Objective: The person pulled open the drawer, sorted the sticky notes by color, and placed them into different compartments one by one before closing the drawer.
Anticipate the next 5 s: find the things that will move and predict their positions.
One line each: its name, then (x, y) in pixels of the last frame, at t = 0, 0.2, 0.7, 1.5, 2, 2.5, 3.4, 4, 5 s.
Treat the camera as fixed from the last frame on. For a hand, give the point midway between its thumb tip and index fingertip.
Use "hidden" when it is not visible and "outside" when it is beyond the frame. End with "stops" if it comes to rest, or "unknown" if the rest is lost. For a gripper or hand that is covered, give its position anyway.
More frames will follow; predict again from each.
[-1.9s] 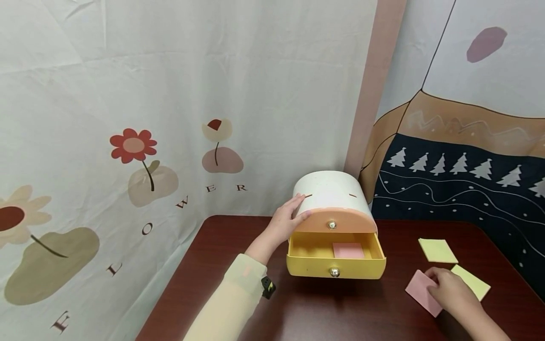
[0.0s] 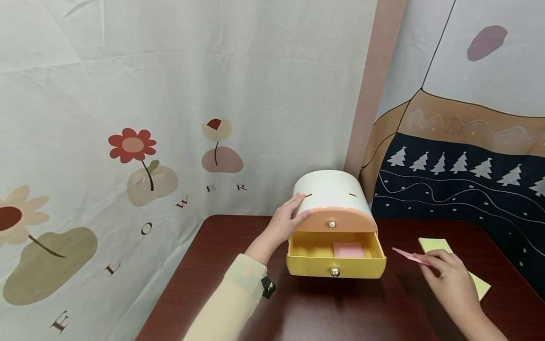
pink sticky note pad: (411, 257) (410, 255) (409, 248) (400, 248) (391, 248) (377, 247) (364, 248) (359, 247) (349, 240)
right hand: (413, 265) (412, 262) (411, 259) (405, 256) (394, 258) (380, 256) (366, 257) (360, 254) (348, 242)

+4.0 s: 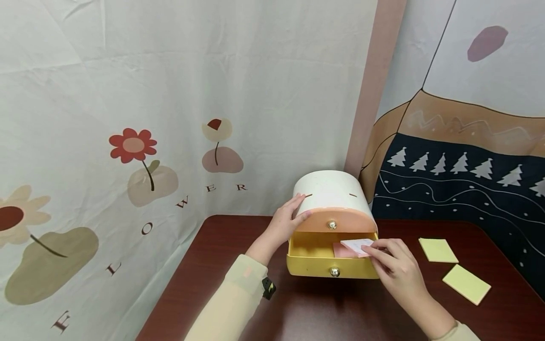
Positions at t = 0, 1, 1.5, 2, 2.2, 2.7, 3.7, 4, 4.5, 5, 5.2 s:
pink sticky note pad: (359, 247) (349, 240) (347, 239) (346, 238) (345, 238) (344, 240) (343, 244) (344, 246) (346, 250) stops
right hand: (360, 254) (348, 242) (345, 241) (344, 240) (344, 240) (342, 240) (341, 242) (341, 242) (346, 239) (346, 243) (348, 251)

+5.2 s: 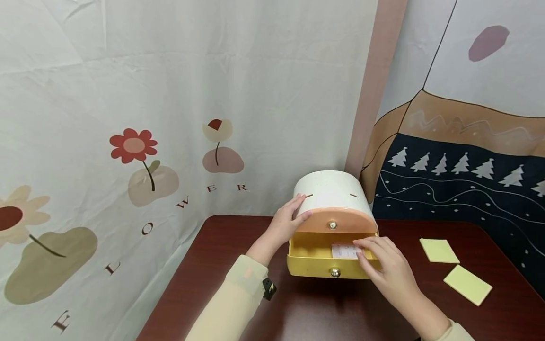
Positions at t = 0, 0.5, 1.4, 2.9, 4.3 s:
yellow drawer: (336, 261) (336, 261) (336, 261) (337, 257) (334, 247)
right hand: (348, 251) (342, 280) (335, 283) (326, 270) (323, 256)

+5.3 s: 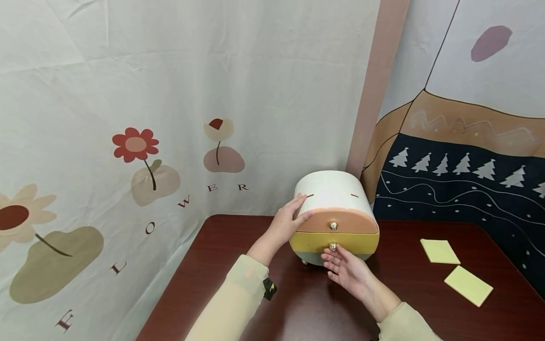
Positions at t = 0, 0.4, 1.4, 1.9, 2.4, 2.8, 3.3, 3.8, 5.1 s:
green drawer: (322, 259) (322, 259) (322, 259) (322, 259) (322, 259) (322, 259) (333, 259) stops
right hand: (324, 248) (323, 247) (334, 259) (331, 271) (325, 266) stops

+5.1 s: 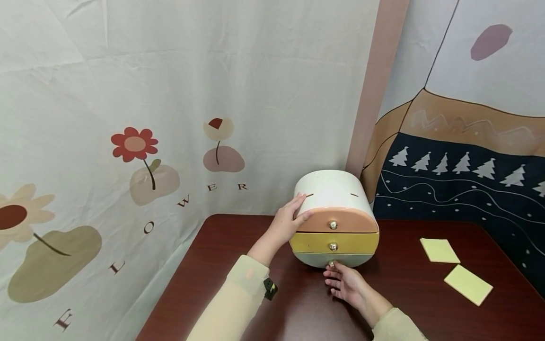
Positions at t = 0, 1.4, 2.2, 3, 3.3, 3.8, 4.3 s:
green drawer: (333, 260) (334, 270) (336, 275) stops
yellow sticky note pad: (468, 285) (468, 285) (468, 285) (468, 285) (468, 285) (468, 285) (454, 278)
right hand: (323, 267) (323, 285) (324, 293) (336, 305) (357, 307) (400, 289) (437, 273)

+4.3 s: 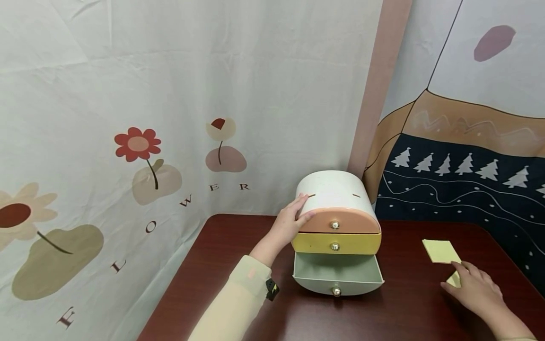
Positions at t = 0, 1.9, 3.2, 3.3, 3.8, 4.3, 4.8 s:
yellow sticky note pad: (456, 279) (468, 283) (454, 271) (449, 269) (427, 261) (408, 261) (393, 263)
right hand: (440, 274) (470, 290) (453, 275) (447, 273) (422, 266) (402, 267) (392, 272)

